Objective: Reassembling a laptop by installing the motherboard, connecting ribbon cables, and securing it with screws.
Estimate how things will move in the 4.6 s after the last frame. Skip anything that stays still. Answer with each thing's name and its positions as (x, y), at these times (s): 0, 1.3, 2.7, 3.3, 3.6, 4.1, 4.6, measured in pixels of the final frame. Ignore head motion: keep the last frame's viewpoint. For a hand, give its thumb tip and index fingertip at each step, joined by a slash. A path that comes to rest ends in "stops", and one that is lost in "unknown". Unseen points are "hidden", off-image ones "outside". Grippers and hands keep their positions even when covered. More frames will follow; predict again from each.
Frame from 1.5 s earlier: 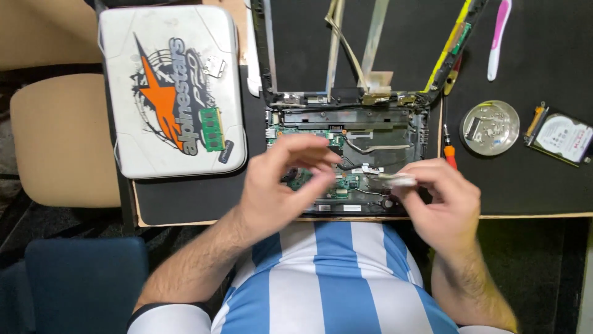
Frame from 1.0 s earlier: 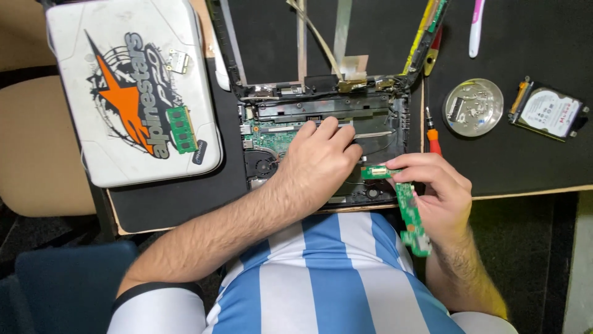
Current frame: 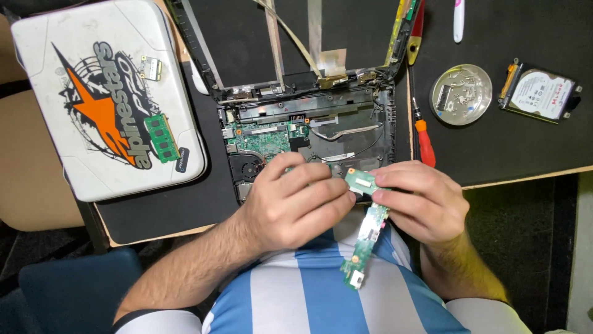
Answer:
green L-shaped port circuit board: (371, 225) (351, 231) (345, 228) (351, 235) (356, 241) (348, 238) (345, 254)
left hand: (353, 202)/(348, 202) (337, 207)/(337, 207) (337, 206)/(333, 204) (345, 207)/(347, 202) (343, 206)/(346, 201) (347, 211)/(343, 201) (344, 216)/(351, 205)
right hand: (378, 203)/(371, 196) (367, 214)/(350, 209) (359, 210)/(342, 214) (353, 211)/(346, 216) (354, 211)/(348, 214) (350, 210)/(345, 214) (353, 214)/(354, 217)

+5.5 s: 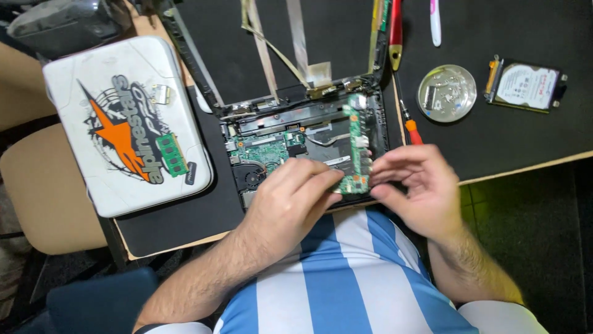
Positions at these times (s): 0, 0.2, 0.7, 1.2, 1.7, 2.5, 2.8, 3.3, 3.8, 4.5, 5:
green L-shaped port circuit board: (359, 148) (346, 140) (353, 128) (365, 133) (368, 136) (374, 136) stops
left hand: (338, 191)/(341, 175) (328, 188)/(326, 168) (333, 172)/(335, 157) (339, 169)/(342, 157) (349, 170)/(347, 164) (360, 171)/(359, 158) (357, 170)/(364, 154) (353, 166)/(367, 154) (350, 175)/(361, 157) (349, 165)/(352, 156) (350, 171)/(352, 159)
right hand: (375, 187)/(393, 153) (418, 154)/(442, 140) (373, 174)/(375, 160) (362, 179)/(366, 173) (364, 182)/(367, 177) (364, 185)/(366, 179) (364, 186)/(366, 179) (367, 184)/(367, 180) (366, 181)/(367, 179) (367, 180)/(370, 178) (370, 178)/(376, 173)

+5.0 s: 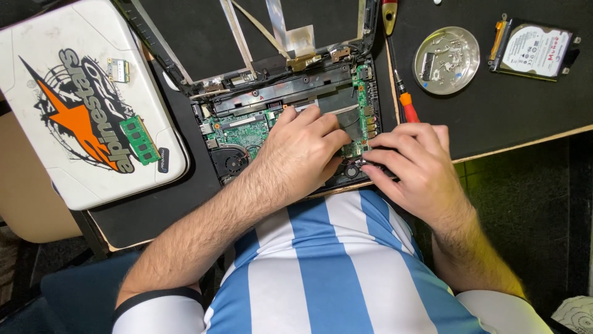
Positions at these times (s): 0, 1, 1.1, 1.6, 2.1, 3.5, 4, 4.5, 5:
red and orange screwdriver: (407, 104) (407, 104) (407, 104) (407, 104) (410, 110) (426, 139) (449, 138) (526, 101) (545, 82)
left hand: (340, 154)/(341, 140) (344, 158)/(353, 138) (341, 156)/(351, 136) (338, 149)/(356, 114) (337, 150)/(359, 111) (341, 150)/(354, 126) (342, 153)/(352, 136) (344, 153)/(353, 132) (339, 137)/(337, 133)
right hand: (361, 161)/(368, 155) (383, 141)/(383, 144) (383, 142)/(383, 145) (387, 141)/(387, 140) (406, 122)/(417, 115) (389, 133)/(415, 133) (438, 132)/(443, 130) (502, 94)/(525, 89) (521, 69)/(556, 69)

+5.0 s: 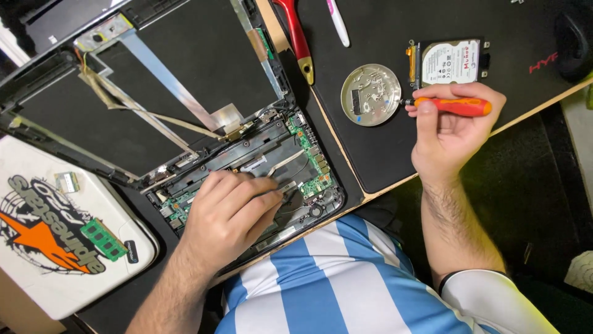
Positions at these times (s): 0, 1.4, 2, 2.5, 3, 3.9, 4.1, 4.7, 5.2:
red and orange screwdriver: (450, 107) (434, 103) (425, 104) (442, 103) (446, 105) (432, 107) (431, 106) (443, 103) (444, 103)
left hand: (282, 198)/(279, 195) (284, 209)/(263, 216) (285, 209)/(263, 215) (283, 209)/(264, 215) (280, 208)/(259, 217) (280, 208)/(255, 220) (280, 208)/(255, 220) (280, 207)/(255, 220) (302, 203)/(286, 204)
right hand: (427, 98)/(457, 92) (413, 96)/(436, 90) (406, 97)/(426, 92) (420, 95)/(451, 92) (425, 94)/(455, 92) (412, 97)/(442, 96) (411, 97)/(440, 96) (428, 93)/(452, 93) (429, 90)/(448, 93)

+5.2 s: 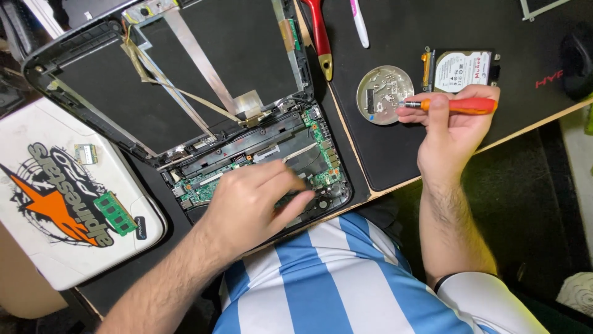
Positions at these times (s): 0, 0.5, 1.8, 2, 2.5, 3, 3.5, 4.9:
red and orange screwdriver: (454, 106) (453, 109) (453, 107) (453, 109) (452, 110) (436, 128) (370, 190) (381, 186)
left hand: (312, 190)/(297, 191) (385, 118)/(387, 104) (386, 111)/(390, 104) (385, 110)/(390, 105) (386, 112)/(392, 104) (296, 149)/(300, 144) (304, 194)/(299, 194) (321, 198)/(314, 201)
right hand: (440, 93)/(458, 98) (446, 98)/(460, 101) (442, 99)/(457, 99) (442, 100)/(458, 99) (438, 101)/(457, 100) (421, 126)/(438, 118) (348, 191)/(370, 181) (366, 183)/(383, 177)

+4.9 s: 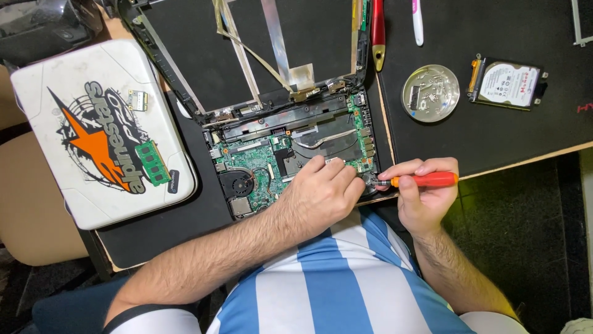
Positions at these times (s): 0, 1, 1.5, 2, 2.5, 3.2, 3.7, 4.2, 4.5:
left hand: (356, 184)/(349, 186) (349, 187)/(357, 167) (351, 182)/(357, 166) (343, 177)/(349, 163) (347, 183)/(347, 182) (352, 187)/(354, 182) (350, 180)/(355, 173) (347, 176)/(352, 167) (346, 173)/(351, 170)

